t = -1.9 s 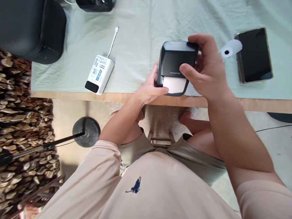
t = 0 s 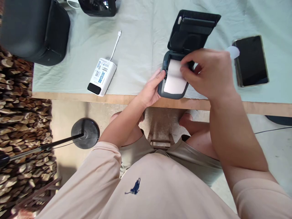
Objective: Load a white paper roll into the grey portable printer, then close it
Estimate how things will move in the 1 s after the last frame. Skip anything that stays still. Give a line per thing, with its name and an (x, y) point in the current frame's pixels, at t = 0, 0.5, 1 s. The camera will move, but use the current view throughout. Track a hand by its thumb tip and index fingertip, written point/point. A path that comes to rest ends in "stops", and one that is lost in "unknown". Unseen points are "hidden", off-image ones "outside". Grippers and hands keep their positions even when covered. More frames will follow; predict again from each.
grey portable printer: (177, 71) (174, 70) (169, 67)
thin white paper roll with wide core: (178, 69) (187, 60) (199, 75)
left hand: (168, 67)/(173, 70) (165, 66)/(172, 69) (152, 66)/(167, 60)
right hand: (179, 69)/(182, 66) (183, 71)/(188, 53) (186, 77)/(192, 70)

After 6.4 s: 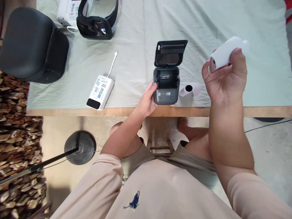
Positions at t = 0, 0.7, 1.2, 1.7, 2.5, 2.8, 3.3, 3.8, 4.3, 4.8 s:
grey portable printer: (166, 83) (167, 83) (168, 83) (168, 84) (169, 85) (170, 87) (168, 85) (168, 84) (172, 87) (167, 85)
thick white paper roll with narrow core: (226, 54) (218, 59) (195, 80) (176, 80) (169, 83) (171, 84) (166, 84) (167, 84) (173, 88) (167, 96)
left hand: (157, 81)/(163, 82) (158, 81)/(164, 82) (157, 79)/(164, 78) (160, 81)/(163, 77) (162, 83)/(166, 81) (161, 84)/(166, 85) (157, 80)/(165, 83) (166, 88)/(162, 86) (168, 98)/(166, 85) (162, 85)/(163, 86)
right hand: (231, 50)/(232, 47) (195, 70)/(214, 50) (191, 80)/(191, 68) (172, 85)/(174, 82) (174, 81)/(169, 82) (175, 81)/(171, 80) (169, 81)/(168, 88) (174, 85)/(170, 88) (195, 72)/(193, 47) (175, 88)/(169, 90)

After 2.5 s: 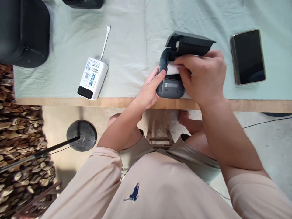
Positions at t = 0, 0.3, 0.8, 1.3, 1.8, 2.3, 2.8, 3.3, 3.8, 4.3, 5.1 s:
thick white paper roll with narrow core: (174, 69) (176, 69) (170, 68) (171, 70) (178, 75) (170, 84) (171, 87) (170, 88) (171, 85) (171, 85) (177, 70)
left hand: (165, 68)/(170, 66) (163, 69)/(169, 71) (159, 64)/(168, 69) (169, 75)/(165, 72) (171, 87)/(169, 71) (165, 71)/(165, 72) (164, 65)/(169, 66) (159, 63)/(166, 63) (149, 66)/(167, 65) (152, 67)/(167, 63) (165, 73)/(169, 71)
right hand: (179, 66)/(173, 67) (181, 65)/(175, 64) (174, 64)/(172, 74) (180, 69)/(175, 75) (210, 51)/(216, 5) (181, 74)/(173, 78) (182, 73)/(176, 64) (179, 78)/(179, 45) (183, 71)/(177, 50) (180, 80)/(177, 52) (186, 65)/(184, 63)

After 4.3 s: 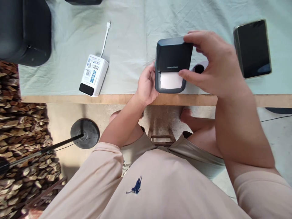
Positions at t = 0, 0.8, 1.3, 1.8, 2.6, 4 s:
grey portable printer: (172, 65) (177, 68) (177, 69) (171, 64) (173, 65) (174, 66)
thin white paper roll with wide core: (198, 70) (198, 70) (198, 70) (198, 70) (198, 70) (186, 55)
thick white paper roll with narrow core: (171, 80) (178, 64) (180, 68) (199, 60) (225, 50) (228, 47)
left hand: (153, 62)/(168, 57) (165, 67)/(169, 66) (167, 71)/(171, 65) (159, 64)/(164, 67) (160, 64)/(166, 65) (164, 66)/(167, 65)
right hand: (181, 75)/(177, 44) (187, 59)/(184, 56) (181, 73)/(178, 59) unknown

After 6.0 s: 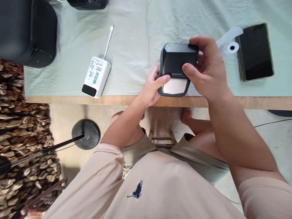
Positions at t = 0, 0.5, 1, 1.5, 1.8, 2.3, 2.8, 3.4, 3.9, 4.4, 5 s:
thin white paper roll with wide core: (175, 86) (174, 85) (172, 85) (181, 67) (183, 69) (204, 46) (203, 59) (202, 70) stops
thick white paper roll with narrow core: (229, 49) (229, 49) (229, 49) (229, 49) (229, 49) (229, 49) (229, 49) (229, 49) (229, 49) (261, 29) (259, 32)
left hand: (173, 69)/(170, 66) (161, 61)/(176, 61) (156, 59)/(172, 61) (170, 65)/(172, 69) (172, 72)/(174, 69) (166, 69)/(170, 66) (163, 65)/(167, 66) stops
right hand: (177, 69)/(184, 44) (176, 70)/(183, 44) (174, 86)/(186, 37) (220, 23)/(198, 43) (187, 76)/(181, 61) (202, 66)/(202, 47) unknown

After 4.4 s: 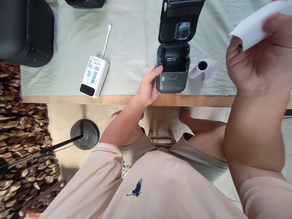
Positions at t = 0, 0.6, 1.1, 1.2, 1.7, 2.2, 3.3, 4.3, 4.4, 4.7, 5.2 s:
grey portable printer: (173, 66) (174, 66) (174, 68) (174, 68) (175, 68) (174, 67) (173, 65) (174, 70) (174, 70) (174, 69) (177, 70)
thick white paper roll with narrow core: (258, 27) (256, 31) (186, 59) (181, 62) (182, 64) (174, 64) (174, 79) (172, 88) (171, 87) (171, 86) (179, 66)
left hand: (161, 64)/(166, 66) (162, 65)/(167, 66) (166, 66)/(168, 67) (167, 66)/(169, 66) (169, 67)/(171, 65) (166, 63)/(168, 66) (173, 79)/(166, 65) (167, 65)/(167, 61) (159, 57)/(169, 61) (157, 63)/(164, 65) (165, 64)/(171, 66)
right hand: (251, 27)/(263, 5) (239, 33)/(247, 10) (186, 72)/(181, 49) (186, 73)/(180, 59) (183, 71)/(179, 64) (183, 63)/(176, 67) (184, 69)/(179, 69) (183, 83)/(179, 43) (183, 80)/(179, 46) (182, 81)/(180, 42) (228, 21)/(225, 51)

